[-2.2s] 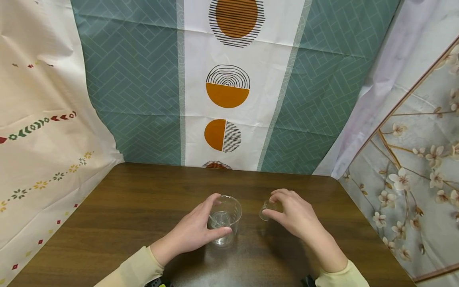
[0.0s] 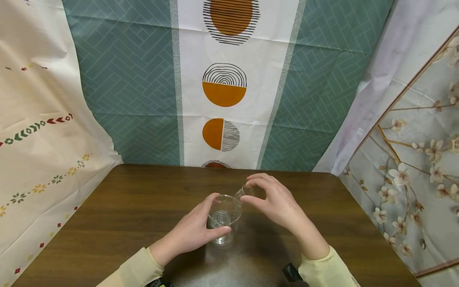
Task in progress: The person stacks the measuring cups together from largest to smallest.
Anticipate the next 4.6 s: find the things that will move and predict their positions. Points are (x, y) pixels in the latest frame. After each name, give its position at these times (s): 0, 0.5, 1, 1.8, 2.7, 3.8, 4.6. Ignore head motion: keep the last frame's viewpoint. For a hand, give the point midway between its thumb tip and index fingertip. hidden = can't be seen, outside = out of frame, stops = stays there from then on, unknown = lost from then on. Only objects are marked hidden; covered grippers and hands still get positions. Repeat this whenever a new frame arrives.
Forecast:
small clear glass measuring cup: (245, 194) (244, 192) (241, 193) (232, 200) (228, 206) (226, 211) (225, 211)
right hand: (241, 195) (241, 193) (239, 193) (230, 200) (225, 206) (223, 212) (222, 214)

